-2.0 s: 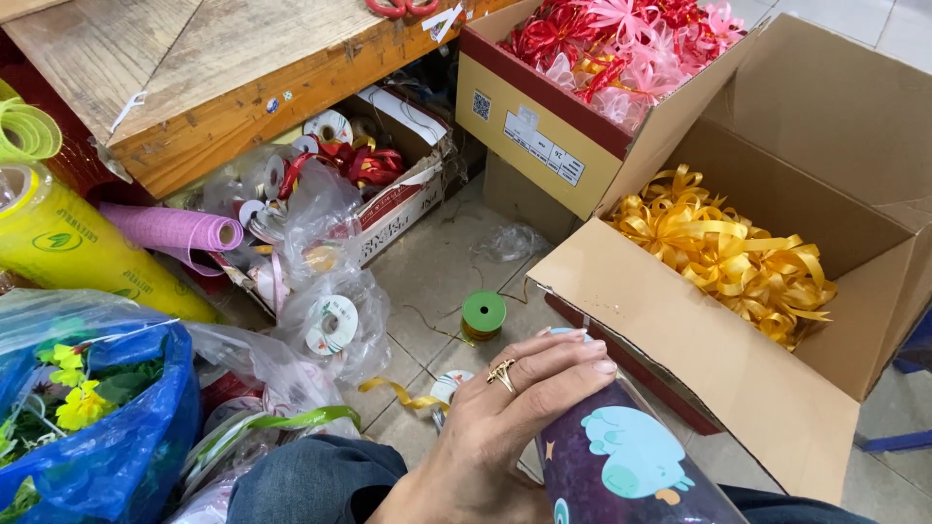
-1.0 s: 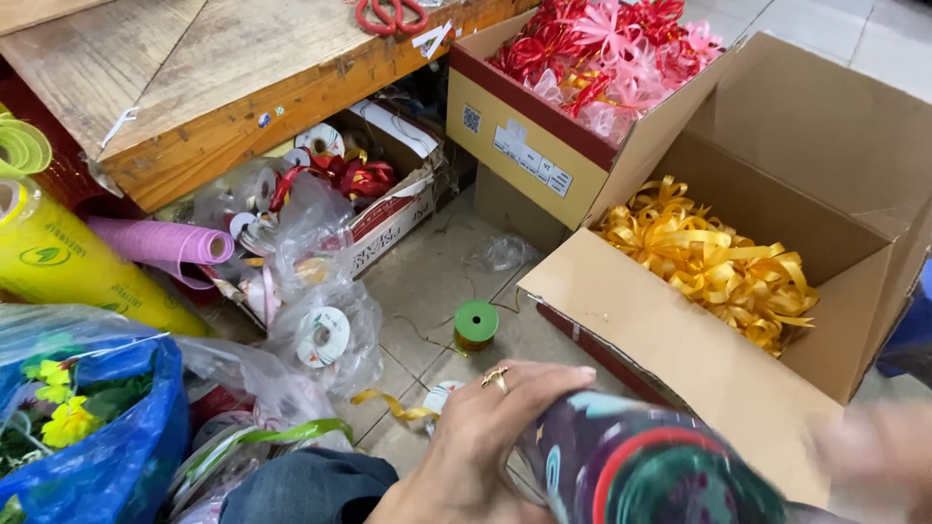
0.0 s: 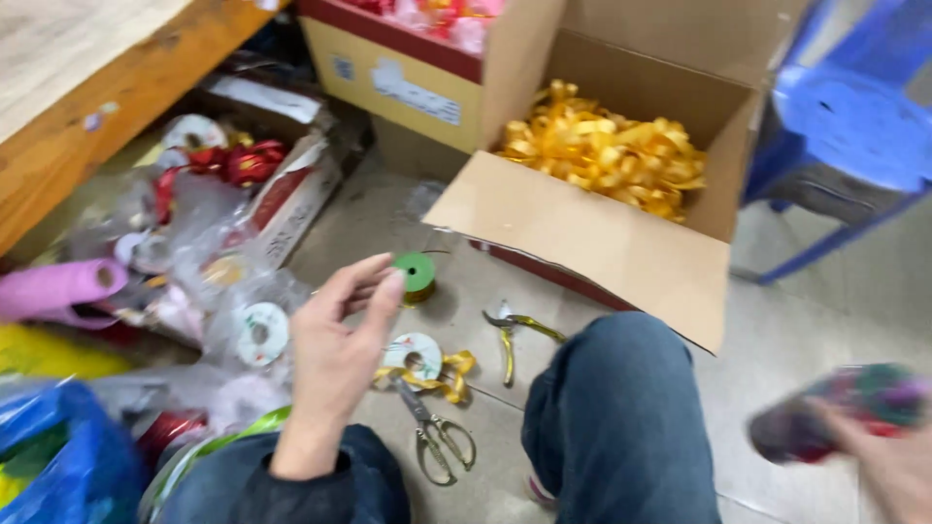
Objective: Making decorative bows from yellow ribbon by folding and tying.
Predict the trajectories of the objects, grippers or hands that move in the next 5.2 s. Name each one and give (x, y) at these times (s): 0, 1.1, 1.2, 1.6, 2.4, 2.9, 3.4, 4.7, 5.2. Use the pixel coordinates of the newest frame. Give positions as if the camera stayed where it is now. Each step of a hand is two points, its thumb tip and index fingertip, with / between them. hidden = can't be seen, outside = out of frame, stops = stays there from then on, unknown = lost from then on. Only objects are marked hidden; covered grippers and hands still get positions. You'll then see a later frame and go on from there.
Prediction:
left hand: (399, 284)/(390, 257) (357, 234)/(347, 216) (327, 197)/(320, 184) (226, 231)/(221, 218) (210, 247)/(215, 236) (210, 234)/(219, 224) (183, 235)/(189, 224) (195, 250)/(198, 236) (215, 259)/(222, 247)

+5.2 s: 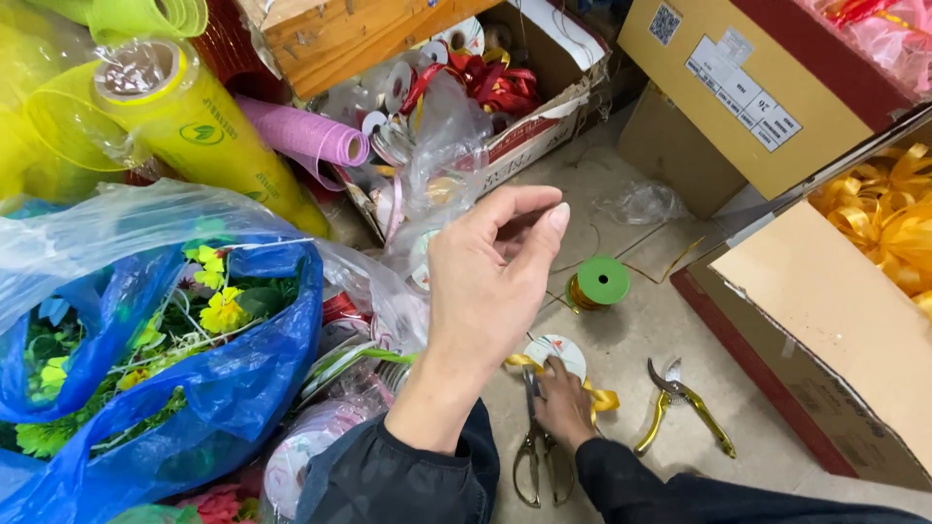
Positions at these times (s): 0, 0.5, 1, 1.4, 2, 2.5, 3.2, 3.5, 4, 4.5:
yellow satin ribbon strip: (582, 390) (554, 283) (661, 212) (627, 250) (746, 271) (912, 298) (624, 282) (655, 305) (661, 292) (655, 302)
white spool of yellow ribbon: (555, 358) (555, 358) (555, 358) (555, 358) (613, 393) (662, 409) (536, 407) stops
left hand: (560, 215)/(565, 201) (572, 209)/(549, 191) (764, 271)/(747, 243) (793, 273)/(783, 274) (614, 322)/(603, 271) (693, 378)/(689, 323) (711, 278)/(692, 286) (757, 366)/(754, 367) (763, 324)/(797, 357) (754, 325)/(763, 341)
right hand: (538, 401)/(534, 383) (565, 281)/(554, 259) (735, 261)/(703, 211) (581, 325)/(593, 285) (710, 244)/(693, 223) outside (857, 276)/(834, 227) (697, 328)/(683, 272) (737, 266)/(695, 254) (730, 281)/(685, 261)

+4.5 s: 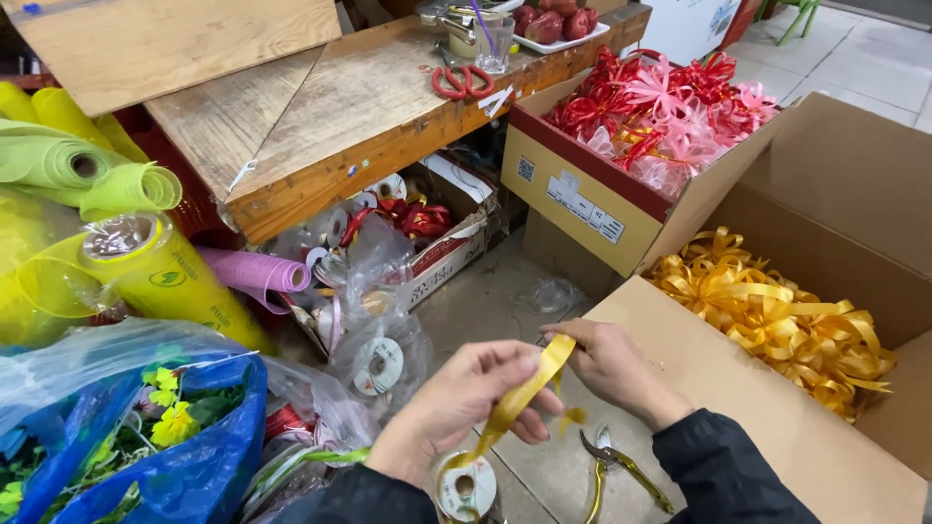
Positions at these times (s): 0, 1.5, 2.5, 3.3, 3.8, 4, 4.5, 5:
yellow satin ribbon strip: (540, 373) (560, 372) (550, 350) (454, 304) (444, 307) (459, 309) (482, 312) (498, 319)
open cardboard box of yellow bows: (769, 320) (769, 320) (769, 320) (769, 320) (769, 320) (769, 320) (787, 340) (787, 360)
left hand: (537, 357)/(557, 370) (551, 388)/(553, 373) (552, 367)/(546, 371) (454, 313)/(454, 308) (448, 310)/(446, 310) (463, 316)/(460, 315) (489, 317)/(486, 318) (500, 323)/(499, 327)
right hand: (568, 342)/(541, 334) (544, 344)/(526, 360) (548, 342)/(546, 336) (531, 424)/(537, 409) (477, 498)/(475, 489) (551, 377)/(541, 365) (880, 501)/(862, 458) (717, 399)/(705, 371)

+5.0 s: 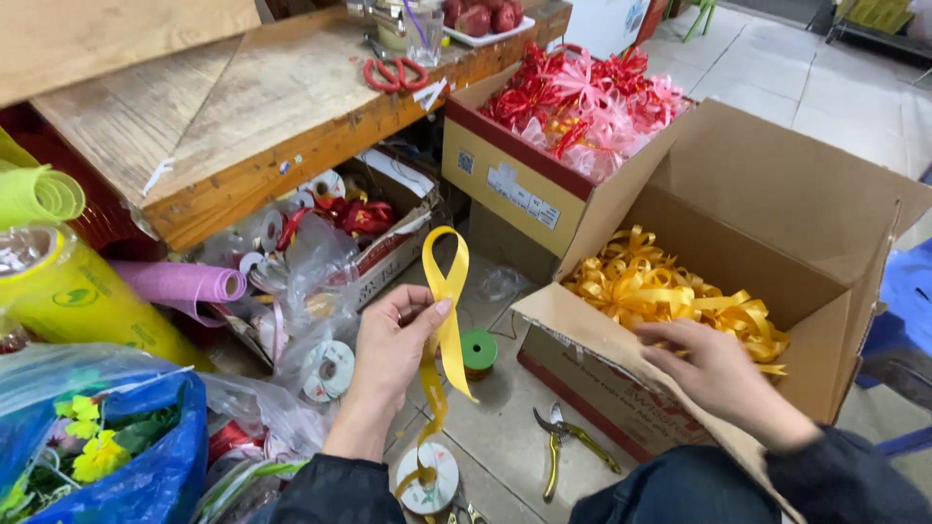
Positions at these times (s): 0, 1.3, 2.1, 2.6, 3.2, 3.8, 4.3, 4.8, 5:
yellow satin ribbon strip: (446, 298) (503, 319) (503, 323) (503, 324) (495, 331) (507, 334) (516, 330) (650, 262) (612, 294)
left hand: (449, 302)/(447, 306) (507, 320)/(509, 313) (504, 325)/(507, 314) (505, 324)/(510, 313) (497, 321)/(491, 305) (506, 326)/(488, 302) (512, 332)/(487, 303) (526, 373)/(535, 343) (515, 353)/(530, 346)
right hand: (645, 353)/(634, 330) (541, 322)/(531, 309) (526, 335)/(518, 324) (517, 336)/(514, 318) (529, 323)/(519, 317) (526, 325)/(519, 321) (518, 329)/(502, 318) (661, 247)/(665, 239) (615, 281)/(609, 276)

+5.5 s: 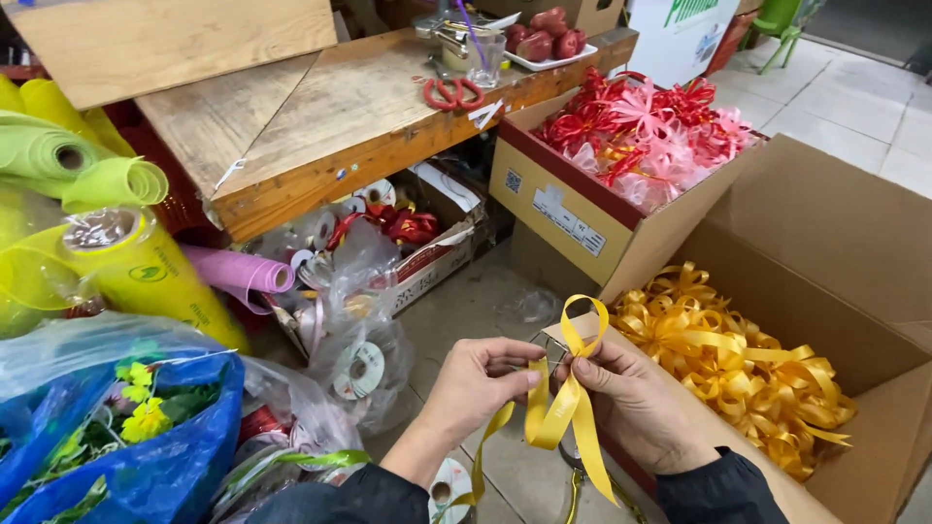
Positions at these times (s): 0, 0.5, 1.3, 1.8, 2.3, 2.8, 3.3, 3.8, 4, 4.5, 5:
yellow satin ribbon strip: (568, 378) (563, 375) (562, 383) (583, 385) (763, 406) (623, 364) (585, 364) (582, 368) (580, 367) (578, 370) (712, 332)
white spool of yellow ribbon: (447, 489) (447, 489) (447, 489) (447, 489) (447, 489) (534, 422) (567, 442) stops
thin gold wire twist tie: (549, 341) (544, 348) hidden hidden hidden (569, 350) (570, 354) (568, 354) (567, 353) hidden hidden
left hand: (543, 377)/(547, 357) (538, 389)/(549, 357) (549, 397)/(557, 349) (542, 396)/(551, 336) (573, 439)/(579, 432) (534, 358)/(540, 341) (552, 386)/(559, 344) (560, 392)/(564, 346) (561, 389)/(564, 342) (544, 403)/(575, 357) (553, 412)/(560, 400)
right hand: (575, 362)/(563, 352) (560, 373)/(551, 358) (558, 370)/(548, 359) (569, 382)/(565, 374) (781, 432)/(757, 415) (611, 370)/(616, 371) (594, 368)/(596, 352) (587, 365)/(578, 354) (586, 367)/(576, 353) (551, 384)/(547, 370) (710, 317)/(702, 310)

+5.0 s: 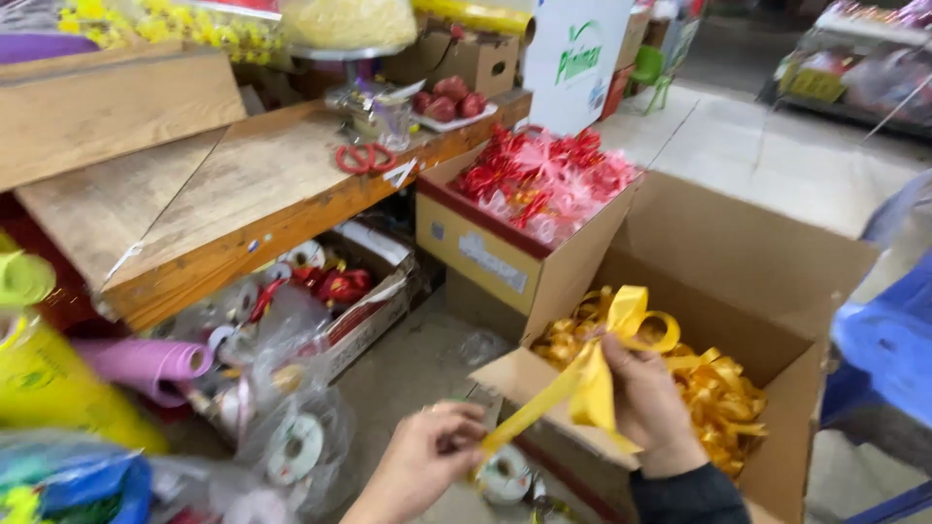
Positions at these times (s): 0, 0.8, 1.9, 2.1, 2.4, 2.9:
yellow satin ribbon strip: (609, 354) (512, 412) (502, 417) (501, 417) (507, 408) (655, 303)
white spool of yellow ribbon: (504, 475) (504, 475) (504, 475) (504, 475) (504, 475) outside
left hand: (480, 457)/(486, 444) (476, 436)/(475, 394) (484, 437)/(483, 395) (483, 443)/(484, 394) (479, 442)/(485, 377) (413, 378)/(467, 359)
right hand: (606, 340)/(600, 334) (509, 405)/(497, 392) (492, 410)/(485, 396) (485, 415)/(481, 397) (493, 404)/(488, 395) (649, 365)/(648, 363)

